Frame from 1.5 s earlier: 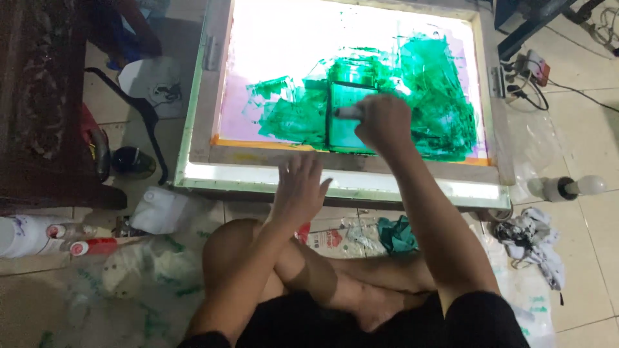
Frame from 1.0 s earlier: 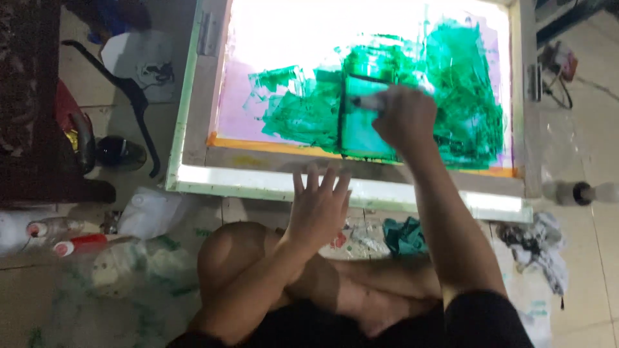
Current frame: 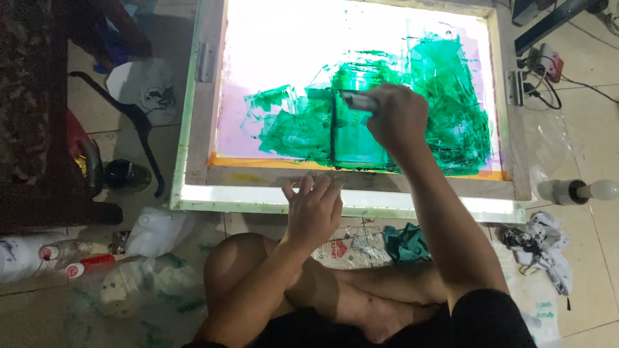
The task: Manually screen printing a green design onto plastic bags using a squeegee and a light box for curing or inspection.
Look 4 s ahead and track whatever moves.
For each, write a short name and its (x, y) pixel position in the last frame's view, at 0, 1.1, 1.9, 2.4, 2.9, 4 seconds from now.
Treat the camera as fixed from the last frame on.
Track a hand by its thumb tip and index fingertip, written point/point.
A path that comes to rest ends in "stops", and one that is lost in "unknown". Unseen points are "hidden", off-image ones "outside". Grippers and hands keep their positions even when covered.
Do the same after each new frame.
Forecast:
small metal-handled squeegee: (364, 101) (374, 139) (361, 105) (355, 134) (368, 104) (433, 136)
left hand: (337, 195)/(340, 190) (337, 205)/(341, 194) (336, 201)/(342, 188) (339, 208)/(343, 186) (345, 196)/(341, 186) (347, 196)/(340, 187)
right hand: (379, 115)/(365, 105) (384, 145)/(375, 135) (378, 114)/(371, 112) (369, 140)/(355, 127) (376, 109)/(363, 98) (436, 144)/(427, 133)

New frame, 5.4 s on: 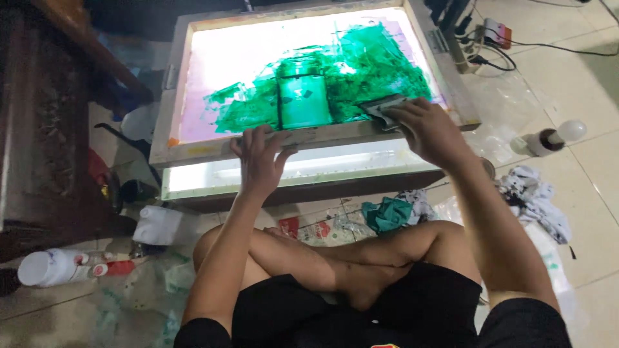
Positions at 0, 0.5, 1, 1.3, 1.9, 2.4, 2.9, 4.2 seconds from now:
small metal-handled squeegee: (385, 110) (391, 119) (510, 161) (490, 175) (486, 166) (484, 172) stops
wooden screen printing frame: (309, 73) (306, 83) (300, 83) (300, 83) (300, 83) (300, 83) (307, 76) outside
left hand: (295, 150)/(288, 136) (321, 158)/(313, 143) (513, 165)/(508, 168) (493, 172)/(474, 170) (487, 178)/(465, 165) (384, 165)/(388, 158) (294, 161)/(293, 152) outside
right hand: (400, 128)/(386, 115) (400, 150)/(381, 133) (518, 191)/(510, 179) (518, 194)/(532, 186) (505, 183)/(516, 179) (395, 155)/(394, 141) (322, 159)/(318, 153) outside

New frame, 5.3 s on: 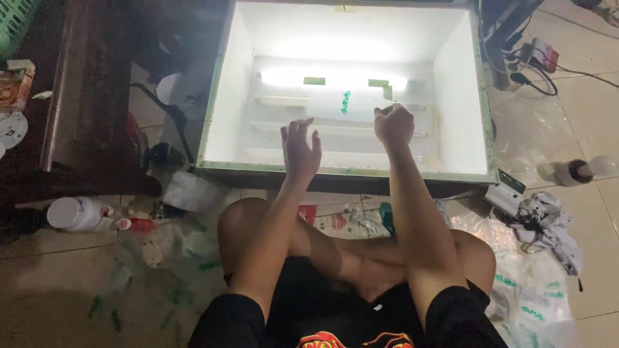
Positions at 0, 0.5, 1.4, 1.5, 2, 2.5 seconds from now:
clear plastic bag with green logo: (348, 103) (349, 144) (243, 260) (200, 273) (125, 327) (145, 318)
left hand: (314, 133)/(314, 120) (330, 157)/(340, 159) (223, 218)/(234, 211) (175, 232)/(184, 226) (72, 337)/(89, 323) (100, 325)/(107, 322)
right hand: (377, 110)/(384, 114) (377, 209)/(385, 209) (252, 260)/(253, 236) (217, 277)/(215, 256) (150, 323)/(152, 311) (158, 324)/(159, 310)

